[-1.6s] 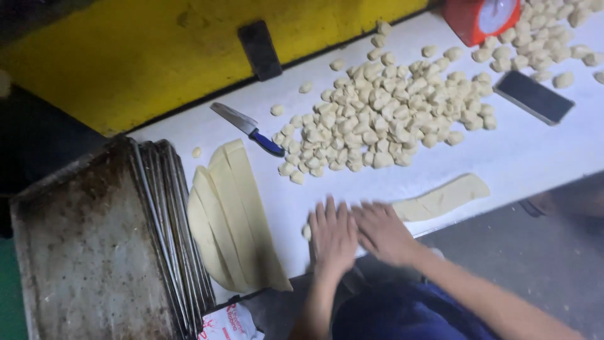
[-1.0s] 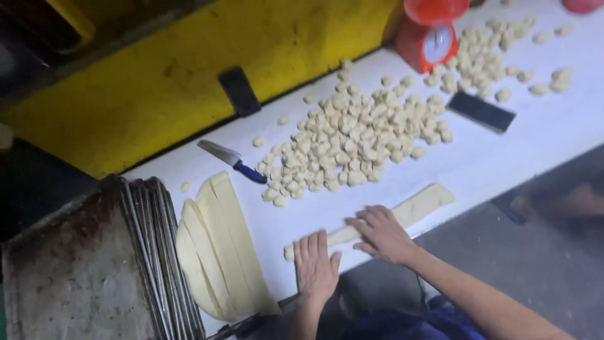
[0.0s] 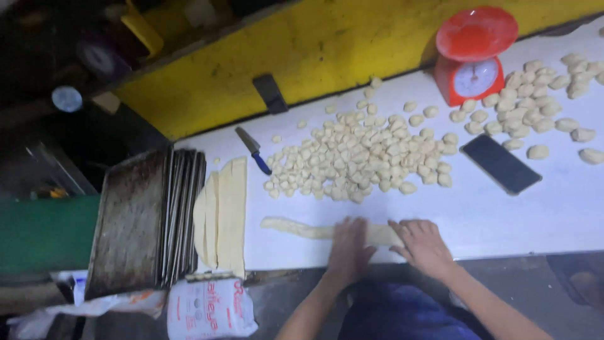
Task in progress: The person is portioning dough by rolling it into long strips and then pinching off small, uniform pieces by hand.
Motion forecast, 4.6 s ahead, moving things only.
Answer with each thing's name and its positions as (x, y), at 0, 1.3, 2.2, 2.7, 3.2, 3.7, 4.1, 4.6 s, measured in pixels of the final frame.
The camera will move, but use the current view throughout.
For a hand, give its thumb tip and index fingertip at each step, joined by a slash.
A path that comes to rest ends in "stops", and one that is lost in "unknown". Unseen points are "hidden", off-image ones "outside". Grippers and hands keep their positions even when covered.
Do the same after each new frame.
long dough strip: (344, 232) (357, 229) (341, 241) (348, 243) (348, 232) (342, 237) (348, 236) (327, 250)
left hand: (374, 247)/(362, 224) (405, 243)/(401, 223) (345, 251)/(334, 240) (347, 241)/(340, 227) (392, 211)/(388, 197) (384, 245)/(375, 233) (388, 251)/(378, 238) (361, 238)/(376, 250)
right hand: (391, 254)/(391, 226) (407, 260)/(411, 227) (391, 262)/(398, 236) (395, 247)/(400, 225) (402, 218)/(405, 201) (407, 210)/(412, 199) (424, 262)/(418, 238) (378, 262)/(376, 240)

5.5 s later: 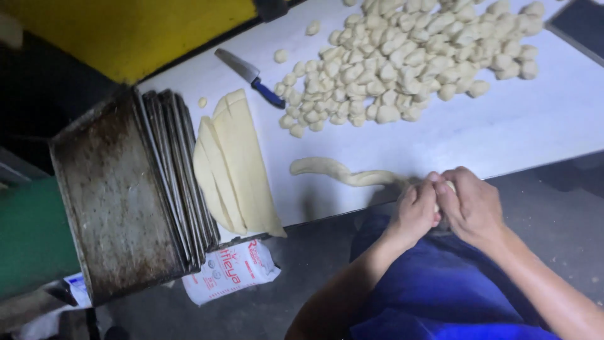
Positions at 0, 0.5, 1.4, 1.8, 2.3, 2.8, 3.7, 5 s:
long dough strip: (387, 178) (385, 181) (371, 174) (374, 173) (363, 178) (361, 172) (360, 173) (346, 170)
small dough piece: hidden hidden hidden (492, 128) (473, 99) stops
left hand: (435, 172)/(447, 200) (446, 192)/(448, 184) (426, 170)/(419, 208) (446, 213)/(447, 213) (435, 160)/(436, 188) (440, 142)/(443, 157) (444, 149)/(450, 175) (414, 138)/(417, 143)
right hand: (438, 185)/(438, 183) (483, 186)/(480, 187) (429, 188)/(432, 179) (468, 146)/(490, 142) (446, 162)/(444, 165) (430, 178)/(432, 161) (448, 159)/(447, 148) (407, 171)/(423, 140)

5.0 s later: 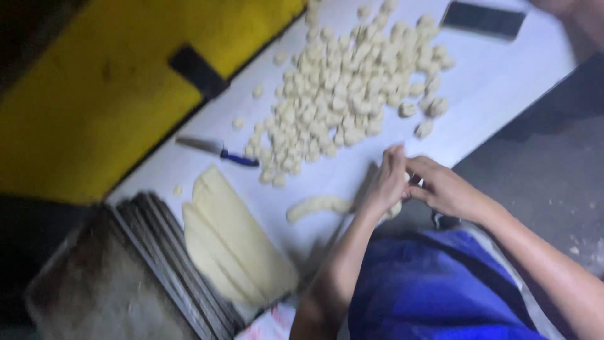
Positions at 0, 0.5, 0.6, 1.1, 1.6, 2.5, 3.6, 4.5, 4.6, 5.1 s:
long dough strip: (344, 206) (349, 214) (352, 209) (340, 212) (332, 216) (328, 221) (344, 210) (354, 203) (371, 204) (356, 206)
small dough piece: hidden (425, 138) (428, 122) (416, 125) stops
left hand: (392, 154)/(396, 157) (421, 189)/(422, 205) (424, 195)/(424, 207) (389, 177)/(401, 184) (378, 166)/(380, 174) (369, 181)/(382, 189) (379, 188)/(391, 184) (411, 188)/(420, 198) (375, 160)/(387, 169) (396, 167)/(406, 193)
right hand: (402, 186)/(403, 153) (415, 148)/(424, 154) (418, 139)/(432, 133) (395, 168)/(396, 168) (383, 198)/(377, 179) (379, 195)/(376, 183) (402, 222)/(399, 191) (413, 135)/(424, 113) (401, 178)/(400, 137) (404, 165)/(403, 166)

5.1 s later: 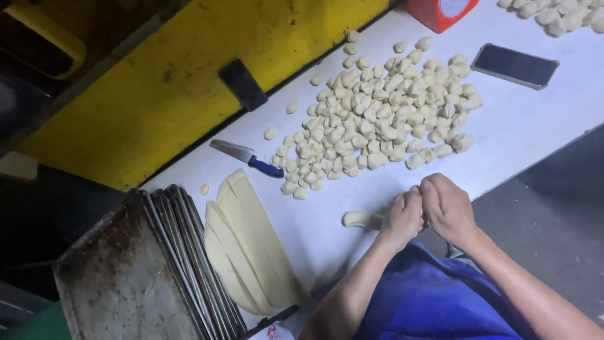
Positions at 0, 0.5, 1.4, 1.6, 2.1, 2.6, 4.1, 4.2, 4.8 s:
long dough strip: (373, 221) (393, 236) (403, 223) (371, 220) (398, 217) (418, 220) (402, 190) (403, 214) (404, 192)
left hand: (416, 189)/(423, 215) (403, 182)/(409, 185) (400, 188)/(411, 197) (406, 183)/(414, 213) (402, 173)/(408, 181) (429, 201)/(433, 216) (394, 170)/(407, 197) (396, 172)/(407, 190) (396, 166)/(400, 165)
right hand: (425, 187)/(423, 190) (398, 218)/(398, 195) (410, 206)/(407, 188) (416, 191)/(412, 189) (417, 203)/(417, 175) (428, 164)/(433, 175) (404, 187)/(398, 166) (408, 182)/(403, 176) (402, 195)/(398, 179)

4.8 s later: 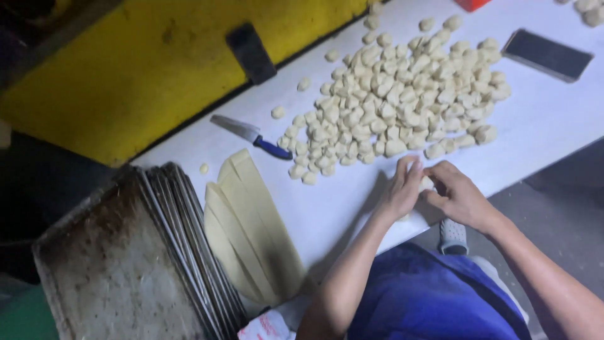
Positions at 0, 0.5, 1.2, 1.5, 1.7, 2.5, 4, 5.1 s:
long dough strip: (423, 187) (437, 220) (431, 196) (439, 228) (496, 267) (443, 215) (457, 208) (435, 203)
left hand: (418, 159)/(419, 158) (444, 174)/(447, 200) (420, 182)/(427, 197) (439, 184)/(445, 216) (493, 243)/(490, 249) (435, 183)/(441, 218) (460, 203)/(464, 209) (489, 251)/(488, 250)
right hand: (422, 191)/(417, 173) (458, 173)/(444, 175) (426, 206)/(420, 186) (453, 178)/(448, 191) (453, 145)/(465, 149) (450, 181)/(444, 193) (446, 154)/(456, 130) (448, 151)/(461, 144)

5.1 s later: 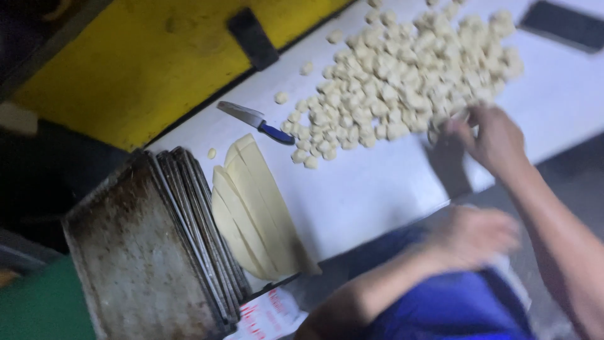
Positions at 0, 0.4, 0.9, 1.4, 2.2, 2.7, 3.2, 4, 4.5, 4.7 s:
flat cut dough strip: (228, 236) (228, 236) (228, 236) (228, 236) (228, 236) (228, 236) (228, 236) (240, 220) (224, 228) (223, 231)
left hand: (487, 232)/(487, 232) (407, 180)/(424, 190) (406, 178)/(431, 197) (426, 178)/(441, 191) (411, 173)/(401, 183) (374, 183)/(370, 183) (345, 224)/(345, 225) (263, 280)/(255, 279) (268, 271)/(261, 272) (269, 270)/(262, 272)
right hand: (451, 130)/(466, 124) (421, 190)/(423, 177) (430, 176)/(432, 185) (444, 174)/(439, 187) unknown

